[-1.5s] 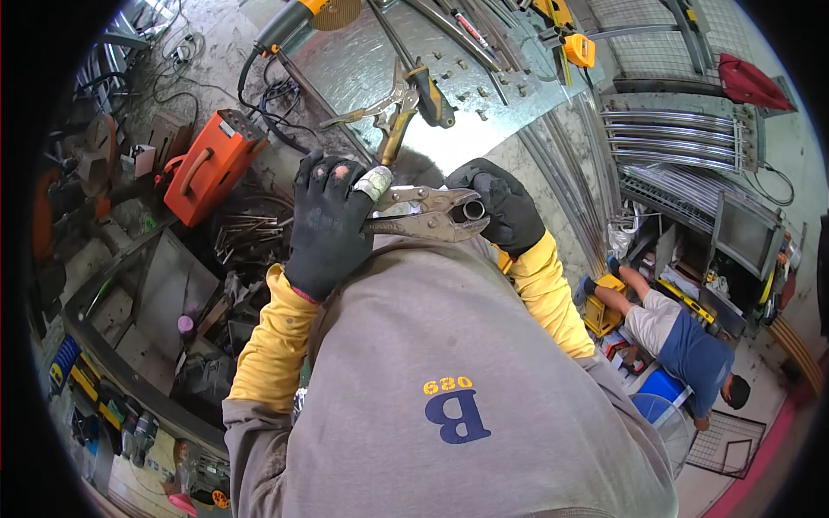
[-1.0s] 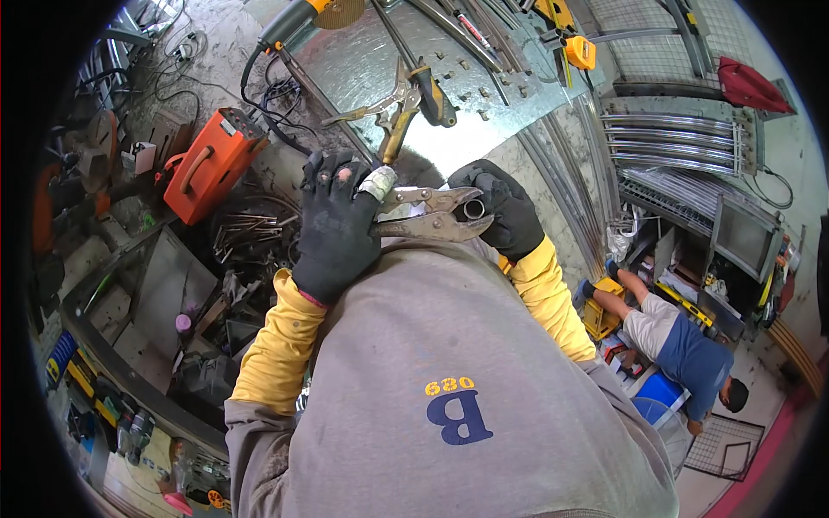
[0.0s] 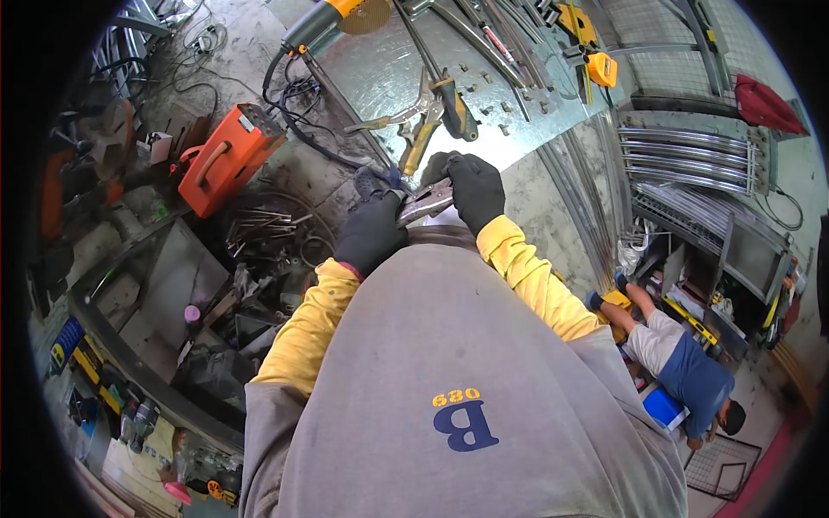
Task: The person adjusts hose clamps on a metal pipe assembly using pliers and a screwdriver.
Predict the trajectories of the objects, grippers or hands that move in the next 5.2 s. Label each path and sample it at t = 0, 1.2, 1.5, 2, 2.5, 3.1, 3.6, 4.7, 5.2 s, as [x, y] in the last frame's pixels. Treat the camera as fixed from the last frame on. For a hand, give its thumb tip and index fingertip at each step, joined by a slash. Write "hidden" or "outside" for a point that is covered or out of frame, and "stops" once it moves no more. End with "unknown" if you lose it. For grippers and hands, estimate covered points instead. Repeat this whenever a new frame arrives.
silver locking pliers: [425, 205] [425, 199] [433, 207] [430, 207] [438, 214] [448, 222] [450, 226] [431, 204] [429, 201]
short steel tube sleeve: [449, 190] [465, 200] [470, 203] [478, 196] [480, 208] [492, 215] [496, 219] hidden hidden
left hand: [404, 229]/[400, 202] [399, 228]/[397, 199] [379, 217]/[384, 176] [364, 219]/[377, 164] [374, 221]/[388, 171] [377, 219]/[397, 168] [382, 226]/[400, 176] [403, 226]/[401, 202] [404, 229]/[402, 201]
right hand: [452, 160]/[445, 168] [451, 161]/[444, 162] [463, 200]/[454, 198] [493, 185]/[468, 182] [503, 200]/[474, 184] [514, 208]/[482, 189] [518, 215]/[485, 190] [454, 157]/[447, 171] [452, 157]/[446, 162]

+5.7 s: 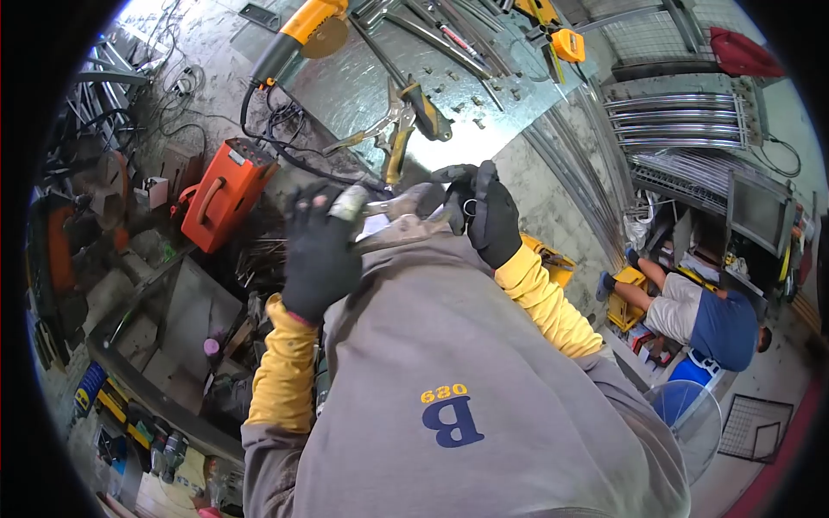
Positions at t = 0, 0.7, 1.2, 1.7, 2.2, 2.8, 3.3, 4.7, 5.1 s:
silver locking pliers: [392, 220] [272, 229] [322, 107] [344, 92] stops
short steel tube sleeve: [470, 208] [500, 229] [513, 159] [525, 132] [554, 119] [571, 129] [579, 105] [601, 103] [595, 108]
long straight steel tube: [481, 36] [481, 36] [481, 36] [481, 36] [481, 36] [490, 38] [550, 110] [555, 114] [549, 107]
left hand: [355, 238]/[352, 191] [307, 262]/[302, 238] [330, 137]/[311, 118] [355, 120]/[329, 93] [450, 68]/[450, 43] [482, 42]/[496, 38] [539, 124]/[540, 116] [544, 124]/[558, 103] [533, 126]/[549, 100]
right hand: [485, 164]/[436, 176] [581, 209]/[436, 165] [541, 155]/[511, 143] [539, 115]/[516, 125] [573, 116]/[558, 110] [585, 131]/[568, 116] [598, 109]/[587, 95] [594, 109]/[596, 91] [582, 115]/[587, 98]

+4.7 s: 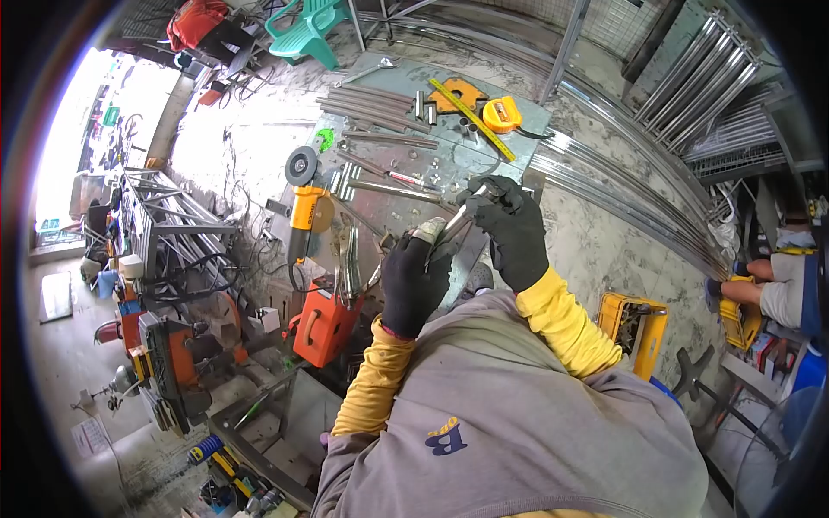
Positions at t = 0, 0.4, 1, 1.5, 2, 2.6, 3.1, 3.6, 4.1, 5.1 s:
short steel tube sleeve: [481, 194] [467, 209] [444, 250] [443, 251] [442, 249] [442, 247] [443, 248] [442, 249] [443, 247] [482, 198]
long straight steel tube: [443, 236] [441, 229] [439, 254] hidden hidden hidden hidden hidden hidden [444, 246]
right hand: [472, 209]/[473, 185] [452, 228]/[456, 206] [432, 271]/[428, 232] [432, 272]/[426, 232] [429, 272]/[427, 233] [431, 267]/[429, 229] [430, 268]/[427, 230] [430, 270]/[427, 232] [431, 267]/[428, 229] [496, 188]/[480, 178]

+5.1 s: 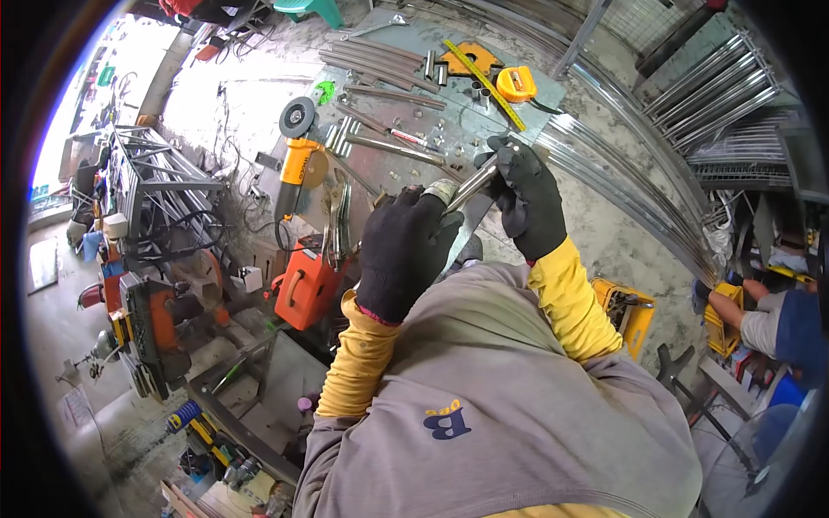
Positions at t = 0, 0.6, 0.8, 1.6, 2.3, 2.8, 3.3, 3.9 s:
short steel tube sleeve: [495, 163] [491, 170] [544, 156] [533, 208] [446, 243] [503, 259] [432, 261] [412, 287]
long straight steel tube: [447, 210] [439, 220] [401, 214] [411, 117] stops
screwdriver-like tool with black and yellow handle: [376, 194] [376, 194] [376, 194] [376, 194] [387, 205] [403, 243] [372, 322] [382, 344]
left hand: [453, 222]/[444, 197] [452, 222]/[435, 220] [421, 215]/[418, 208] [340, 194]/[342, 189] [396, 203]/[366, 193] [398, 255]/[388, 256] [365, 330]/[375, 323] [380, 346]/[380, 345]
right hand: [511, 153]/[494, 142] [501, 162]/[491, 150] [566, 147]/[555, 137] [540, 196]/[529, 194] [449, 241]/[435, 227] [513, 245]/[506, 243] [438, 248]/[436, 253] [411, 275]/[418, 274]

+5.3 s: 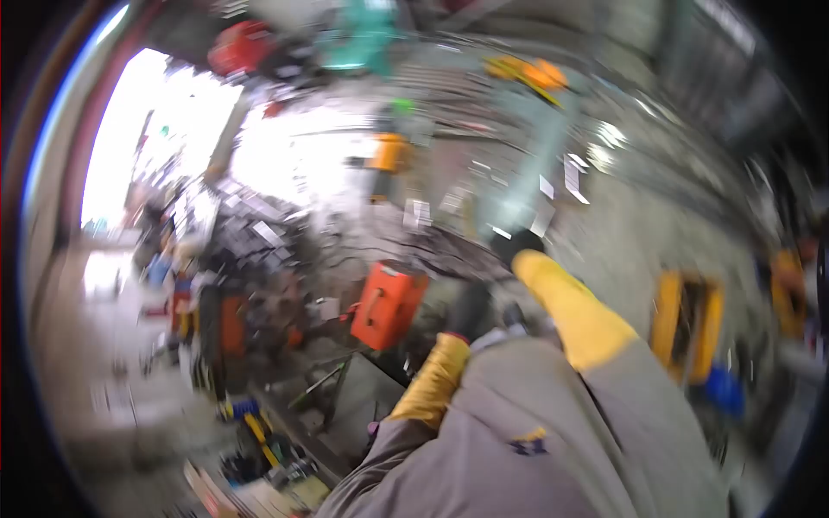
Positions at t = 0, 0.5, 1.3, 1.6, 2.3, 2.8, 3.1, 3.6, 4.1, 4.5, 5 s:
short steel tube sleeve: hidden [494, 260] [495, 259] [491, 261] [500, 243] [496, 256] [496, 254] [497, 248] [498, 250] hidden hidden
screwdriver-like tool with black and yellow handle: hidden [487, 277] [488, 267] [489, 271] [494, 253] [495, 264] [491, 260] [494, 254] [495, 256] [494, 253] [493, 268]
left hand: [473, 297]/[473, 287] [487, 284]/[485, 284] [485, 272]/[483, 272] [492, 275]/[493, 275] [489, 264]/[489, 262] [489, 275]/[492, 277] [488, 269]/[486, 269] [495, 262]/[489, 263] [494, 263]/[491, 266] [493, 260]/[488, 261] [486, 279]/[489, 287]

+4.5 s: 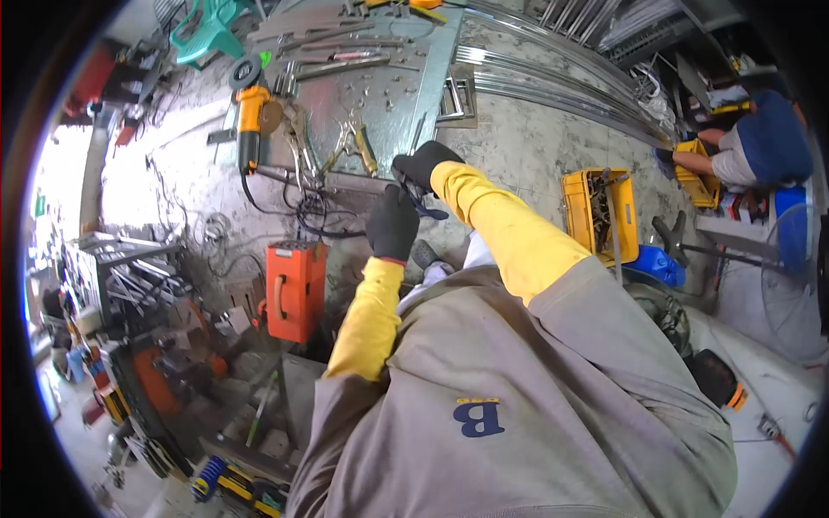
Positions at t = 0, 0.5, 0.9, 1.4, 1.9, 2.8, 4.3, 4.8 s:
screwdriver-like tool with black and yellow handle: [403, 185] [406, 202] [406, 190] [408, 198] [409, 207] [398, 193] [399, 197] [399, 188]
left hand: [404, 192]/[399, 196] [403, 215]/[408, 224] [410, 206]/[404, 205] [408, 218]/[407, 214] [415, 221]/[416, 224] [403, 200]/[401, 201] [405, 220]/[401, 216] [408, 199]/[400, 201]

